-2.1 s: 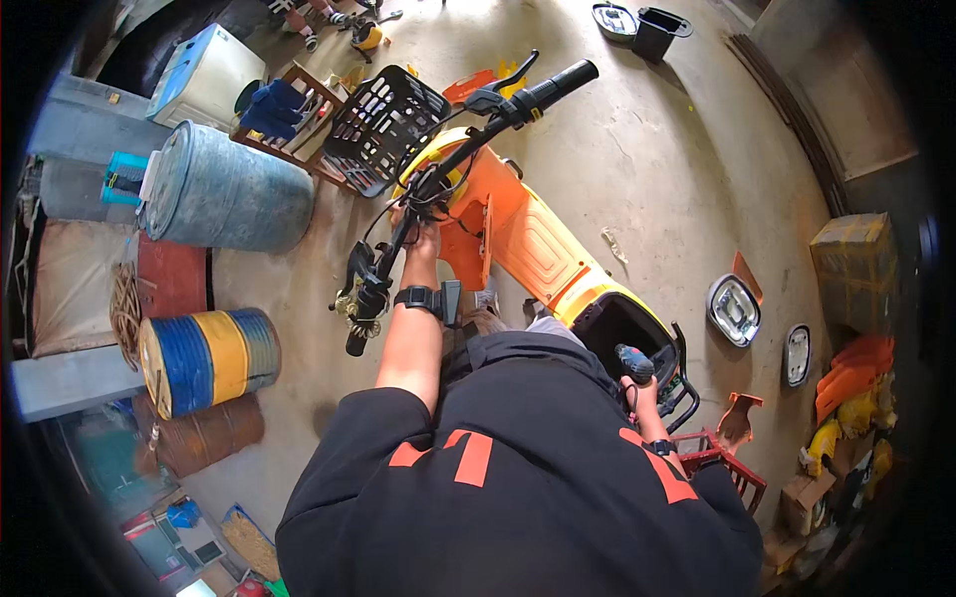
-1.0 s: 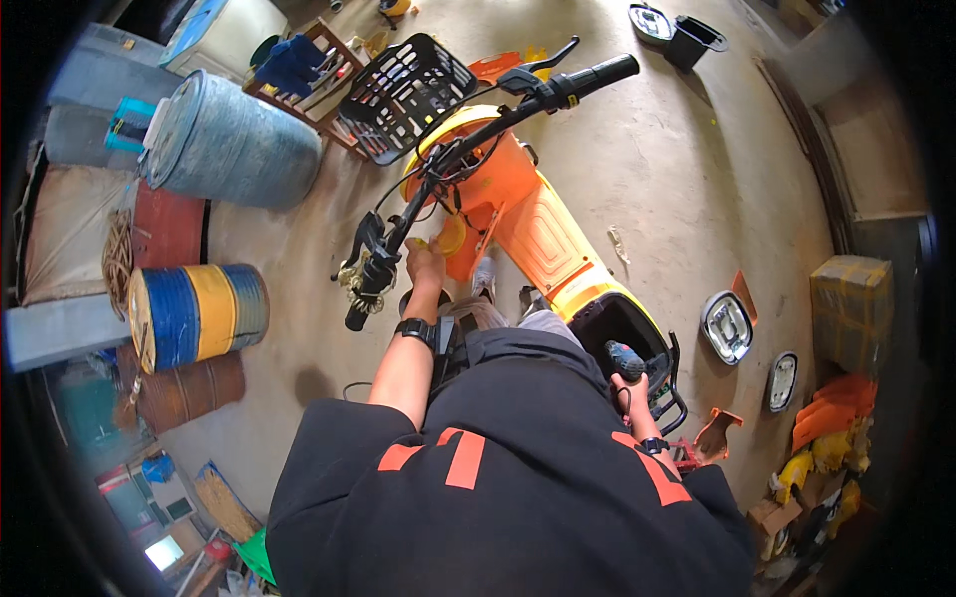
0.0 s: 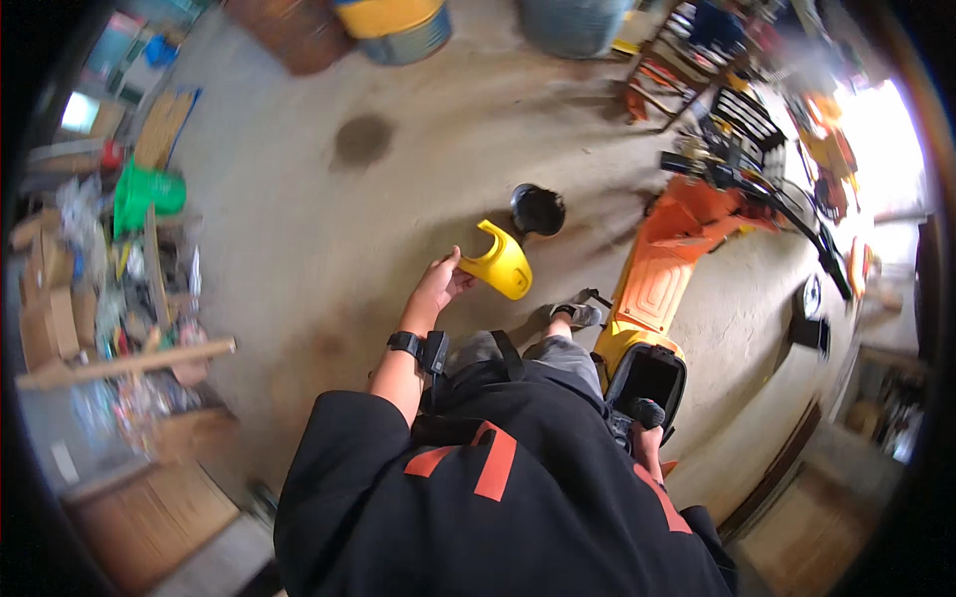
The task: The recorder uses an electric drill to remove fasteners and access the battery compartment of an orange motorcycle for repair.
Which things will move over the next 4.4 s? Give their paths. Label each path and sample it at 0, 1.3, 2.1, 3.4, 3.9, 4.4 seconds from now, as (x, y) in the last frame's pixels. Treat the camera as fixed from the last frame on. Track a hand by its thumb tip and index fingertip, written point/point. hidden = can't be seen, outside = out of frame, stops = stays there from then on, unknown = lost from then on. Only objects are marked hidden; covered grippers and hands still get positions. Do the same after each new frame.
blue cordless drill: (647, 413) (527, 282) (394, 389) (543, 465) (501, 467) hidden
small yellow plastic cover: (500, 264) (377, 472) (378, 455) hidden hidden hidden
left hand: (454, 248)/(466, 257) (378, 482)/(379, 482) (389, 459)/(393, 462) (327, 308)/(331, 315) (529, 198)/(534, 200) (639, 237)/(636, 249)
right hand: (636, 424)/(635, 415) (535, 303)/(533, 285) (402, 408)/(413, 391) (531, 471)/(537, 471) (485, 465)/(486, 469) (513, 476)/(512, 477)

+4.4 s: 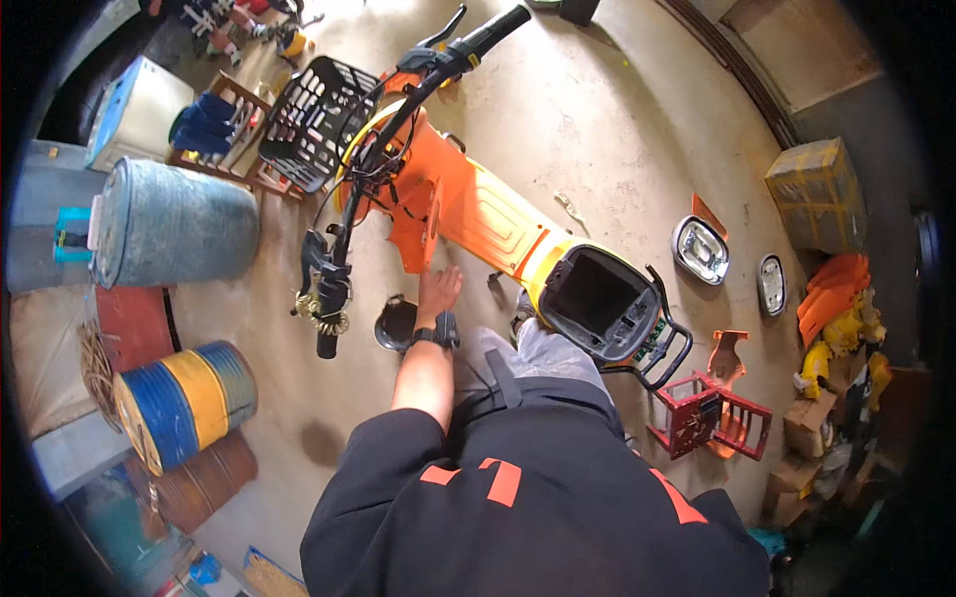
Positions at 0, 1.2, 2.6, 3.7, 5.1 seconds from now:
blue cordless drill: hidden (652, 361) (575, 284) (363, 233) (328, 248)
orange fairing panel: (415, 228) (477, 246) (345, 242) (300, 177) (248, 170)
white headlight unit with cable: (432, 227) (492, 278) (329, 286) (341, 230) (336, 251)
left hand: (429, 267)/(442, 267) (479, 266)/(483, 264) (258, 238)/(260, 236) (273, 169)/(292, 148) (246, 184)/(241, 162)
right hand: (630, 451)/(631, 451) (643, 384)/(654, 362) (586, 301)/(574, 274) (372, 283)/(355, 243) (340, 314)/(305, 239)

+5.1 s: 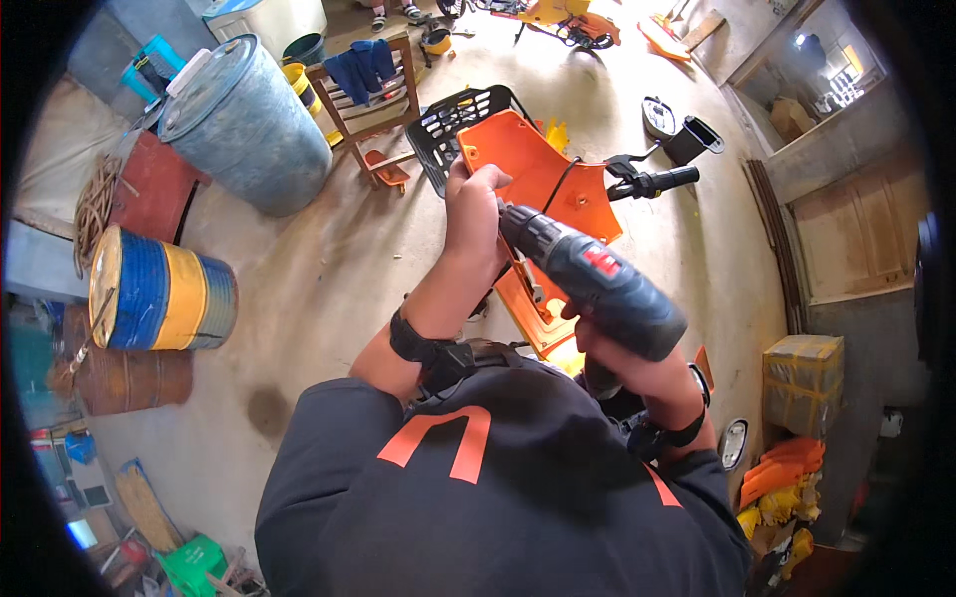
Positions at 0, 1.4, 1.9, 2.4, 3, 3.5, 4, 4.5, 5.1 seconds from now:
blue cordless drill: (600, 287) (533, 309) (602, 327) (640, 347) (644, 352) (604, 320) (584, 313) stops
orange fairing panel: (541, 179) (551, 238) (537, 228) (453, 234) (408, 98) (498, 150) (549, 176) (539, 162) (538, 161)
white headlight unit with cable: (526, 276) (508, 254) (501, 269) (415, 273) (399, 143) (511, 202) (550, 218) (555, 208) (555, 207)
left hand: (500, 177)/(499, 154) (479, 219)/(493, 212) (467, 233)/(482, 214) (387, 214)/(411, 187) (332, 107)/(319, 83) (438, 202)/(460, 175) (487, 200)/(516, 189) (506, 209)/(527, 204) (500, 210)/(518, 205)
right hand: (578, 334)/(578, 268) (530, 351)/(532, 279) (591, 370)/(594, 301) (632, 394)/(625, 333) (631, 396)/(634, 342) (595, 368)/(597, 305) (578, 349)/(590, 281) stops

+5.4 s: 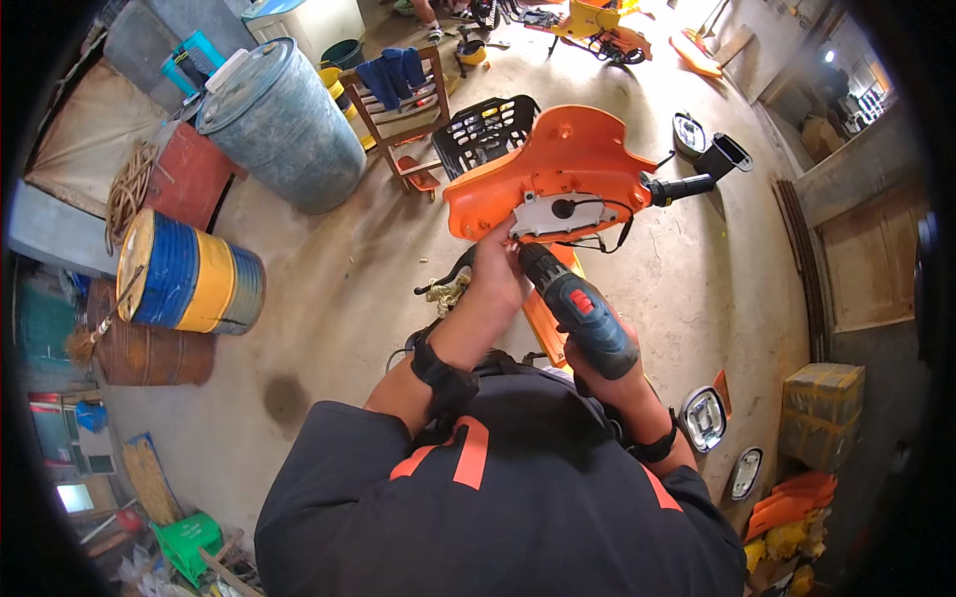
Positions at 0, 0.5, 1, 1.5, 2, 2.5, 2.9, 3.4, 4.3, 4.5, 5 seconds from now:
blue cordless drill: (581, 309) (582, 333) (580, 326) (583, 326) (580, 327) (581, 327) (585, 335) (588, 330) (651, 299) (649, 295) (649, 292)
orange fairing panel: (556, 169) (555, 164) (558, 166) (559, 169) (563, 172) (563, 163) (556, 158) (563, 161) (541, 157) stops
left hand: (509, 211)/(528, 207) (520, 206)/(536, 197) (518, 215)/(535, 208) (518, 217)/(536, 207) (523, 217)/(541, 208) (520, 212)/(536, 208) (512, 205)/(528, 200) (494, 200)/(524, 190) (492, 206)/(509, 196) stops
right hand: (570, 351)/(580, 288) (574, 361)/(594, 298) (574, 356)/(598, 294) (574, 358)/(599, 297) (572, 357)/(597, 298) (574, 356)/(598, 298) (575, 362)/(600, 303) (575, 374)/(580, 324) (628, 333)/(652, 287) stops

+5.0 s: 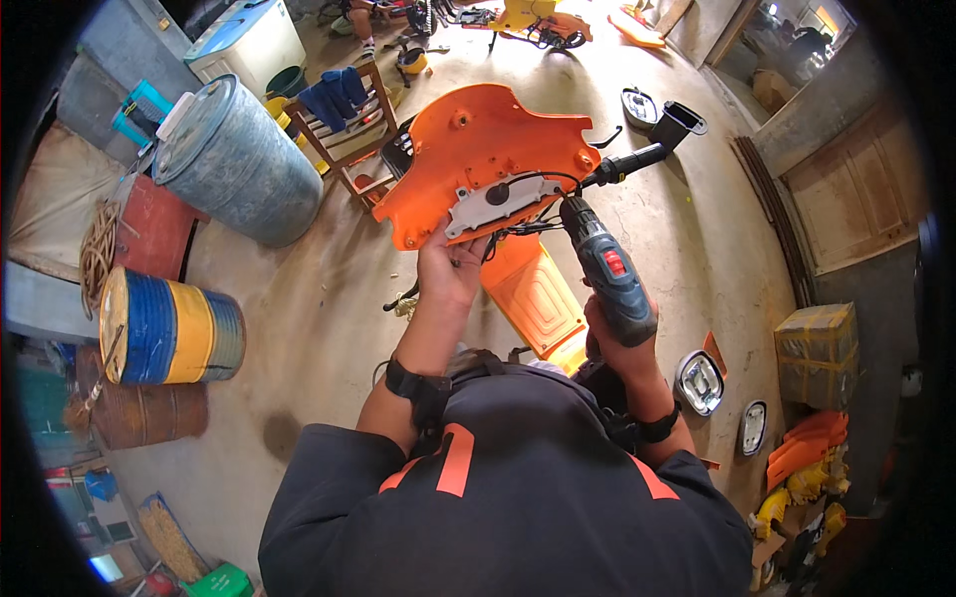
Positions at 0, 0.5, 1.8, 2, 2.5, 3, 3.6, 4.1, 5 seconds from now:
blue cordless drill: (611, 270) (607, 275) (616, 273) (609, 270) (641, 283) (650, 343) (627, 350) (625, 305) (547, 282)
orange fairing panel: (481, 157) (483, 159) (475, 155) (476, 156) (466, 158) (441, 174) (471, 194) (473, 197) (490, 188)
white headlight unit with cable: (500, 201) (501, 205) (496, 199) (497, 202) (489, 199) (460, 211) (481, 241) (496, 237) (514, 226)
left hand: (440, 215)/(455, 201) (444, 216)/(457, 203) (438, 217)/(451, 200) (442, 217)/(455, 202) (435, 216)/(450, 204) (405, 232)/(414, 216) (425, 257)/(438, 239) (448, 259)/(452, 245) (456, 245)/(461, 230)
right hand: (593, 310)/(610, 261) (589, 312)/(607, 261) (589, 309)/(592, 282) (582, 309)/(584, 283) (604, 314)/(606, 287) (636, 368)/(638, 349) (624, 373)/(625, 358) (614, 345)/(612, 303) (544, 318)/(548, 259)

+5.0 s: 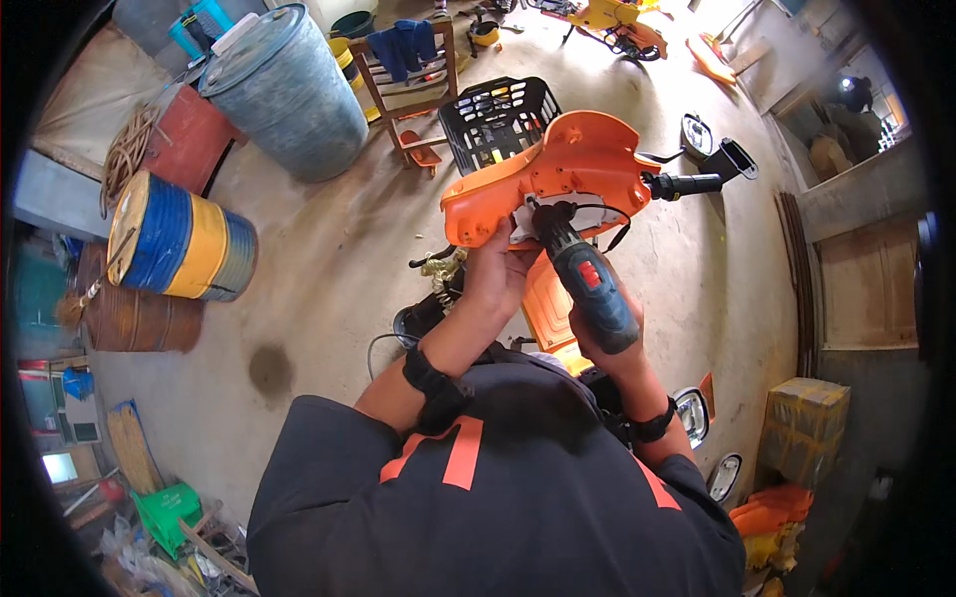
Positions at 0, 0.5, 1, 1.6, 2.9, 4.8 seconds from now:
blue cordless drill: (589, 279) (593, 273) (587, 279) (589, 277) (628, 307) (749, 303)
orange fairing panel: (553, 172) (560, 174) (554, 163) (550, 159) (563, 155) (654, 255)
white headlight unit with cable: (568, 215) (562, 216) (566, 211) (566, 200) (562, 206) (603, 287)
left hand: (506, 218)/(513, 205) (512, 216)/(513, 199) (502, 213)/(510, 201) (498, 207)/(507, 200) (510, 194)/(533, 184) (579, 265)/(601, 282)
right hand: (577, 314)/(596, 256) (576, 312)/(587, 274) (576, 312)/(595, 256) (576, 311)/(591, 257) (603, 335)/(614, 304) (710, 307)/(726, 291)

